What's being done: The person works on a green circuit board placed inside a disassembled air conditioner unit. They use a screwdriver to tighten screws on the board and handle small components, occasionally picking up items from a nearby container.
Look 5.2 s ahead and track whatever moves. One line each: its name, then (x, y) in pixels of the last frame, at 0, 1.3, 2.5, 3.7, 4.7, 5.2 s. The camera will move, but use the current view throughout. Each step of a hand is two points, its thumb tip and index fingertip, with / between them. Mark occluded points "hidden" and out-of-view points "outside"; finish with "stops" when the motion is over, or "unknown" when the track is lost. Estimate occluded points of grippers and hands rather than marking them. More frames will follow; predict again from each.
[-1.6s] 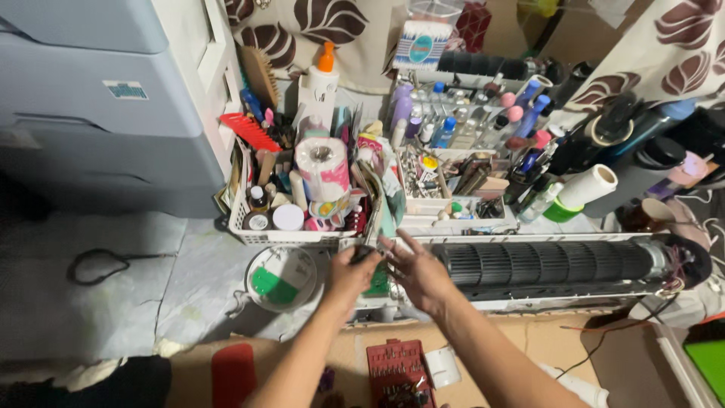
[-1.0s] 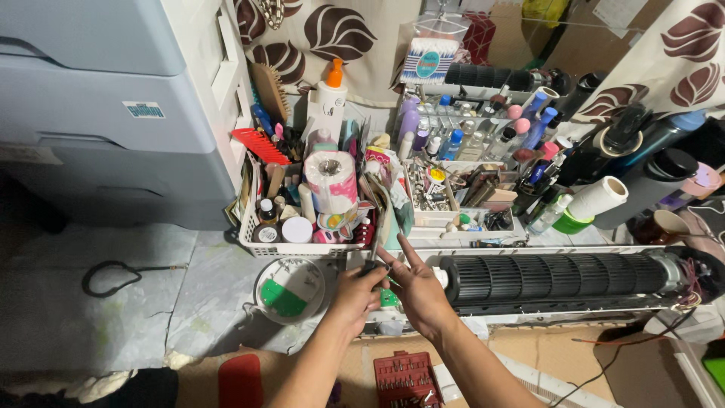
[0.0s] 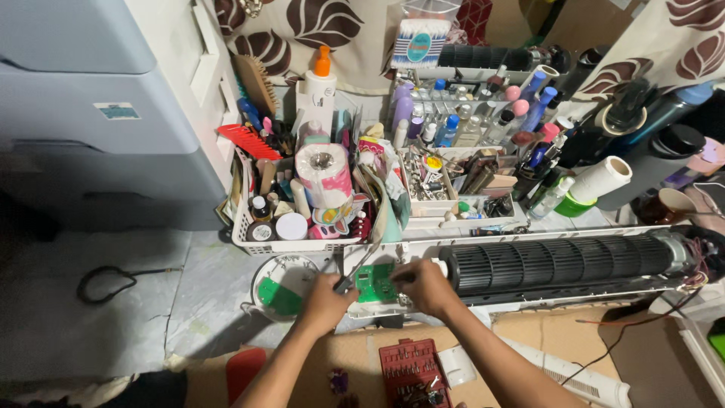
black-handled screwdriver: (352, 275) (357, 280) (351, 295) (363, 293) (374, 289) (379, 287)
left hand: (358, 291)/(352, 294) (358, 296)/(350, 299) (347, 300)/(343, 300) (356, 297)/(348, 296) (389, 290)/(389, 282) (386, 280)/(370, 267)
right hand: (396, 285)/(393, 277) (386, 291)/(382, 284) (383, 302)/(378, 293) (385, 303)/(380, 292) (382, 299)/(376, 286) (375, 299)/(368, 289)

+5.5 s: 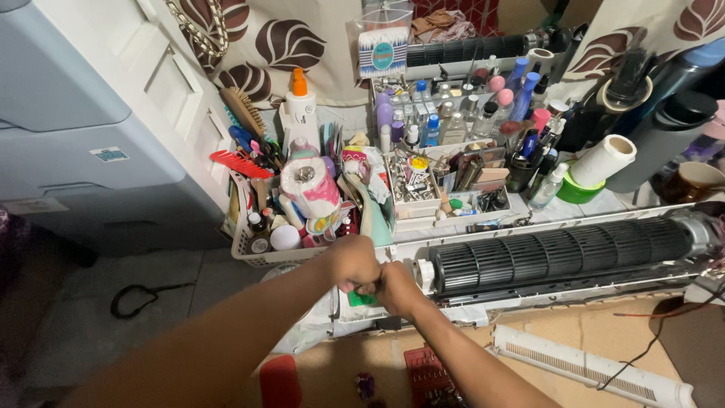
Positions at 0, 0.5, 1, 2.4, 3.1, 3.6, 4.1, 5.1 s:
left hand: (370, 286)/(362, 283) (371, 278)/(368, 276) (363, 285)/(358, 285) (354, 280)/(351, 278) (377, 287)/(369, 285) (360, 285)/(356, 291) (359, 289)/(359, 296) (353, 285)/(352, 282)
right hand: (365, 292)/(364, 287) (385, 289)/(371, 274) (391, 292)/(378, 272) (387, 293)/(378, 275) (380, 288)/(374, 275) (386, 294)/(375, 272) (388, 294)/(375, 273) (385, 292)/(381, 277)

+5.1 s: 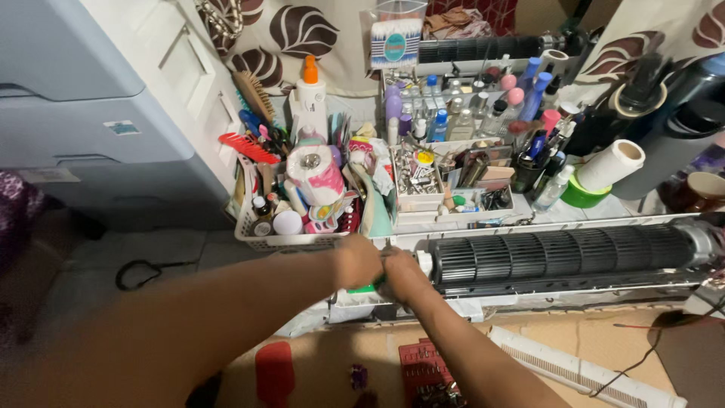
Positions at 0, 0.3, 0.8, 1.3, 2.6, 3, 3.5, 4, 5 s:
black-handled screwdriver: (357, 265) (357, 263) hidden hidden (354, 270) (356, 272) hidden hidden (183, 277)
left hand: (352, 275)/(351, 272) (357, 275)/(354, 280) (368, 281)/(368, 280) (357, 272)/(353, 267) (348, 283)/(349, 278) (355, 288)/(356, 282) (367, 282)/(370, 273) (343, 269)/(335, 276) (199, 296)/(194, 271)
right hand: (382, 284)/(379, 269) (383, 285)/(373, 264) (378, 282)/(374, 265) (384, 282)/(372, 263) (382, 282)/(372, 261) (383, 280)/(374, 261) (383, 278)/(376, 265) (385, 266)/(369, 255) (390, 255)/(380, 240)

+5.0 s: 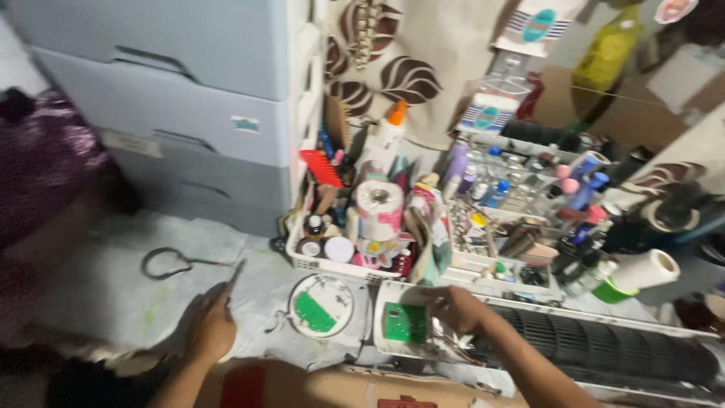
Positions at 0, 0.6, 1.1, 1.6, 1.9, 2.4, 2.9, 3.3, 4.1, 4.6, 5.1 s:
black-handled screwdriver: (230, 288) (243, 268) stops
left hand: (226, 309)/(225, 280) (248, 278)/(231, 256) (373, 278)/(346, 237) (370, 282)/(345, 245) (309, 297)/(286, 259) (321, 288)/(306, 251) (324, 284)/(315, 247) (287, 261)/(275, 223) (290, 289)/(282, 275) (258, 286)/(237, 271) (290, 284)/(284, 274)
right hand: (435, 310)/(423, 292) (504, 263)/(514, 221) unknown

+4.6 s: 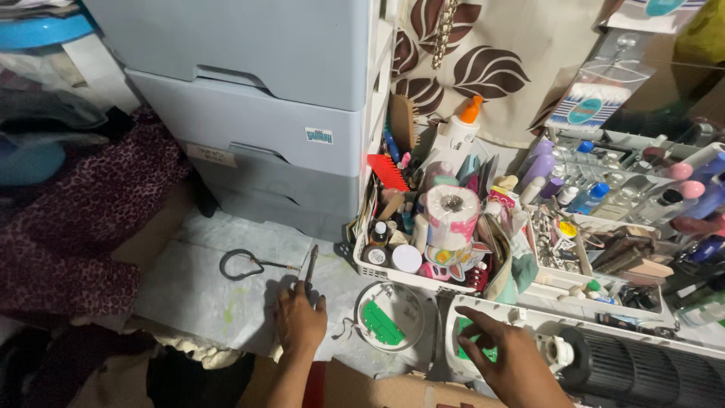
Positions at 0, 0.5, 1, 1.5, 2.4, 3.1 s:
left hand: (322, 300)/(302, 284) (354, 301)/(348, 289) (396, 354)/(369, 298) (394, 348)/(371, 294) (392, 353)/(375, 297) (389, 357)/(378, 303)
right hand: (461, 345)/(460, 310) (473, 349)/(471, 329) (430, 335)/(425, 311) (429, 310)/(426, 303) (415, 310)/(411, 300) (413, 309)/(410, 301)

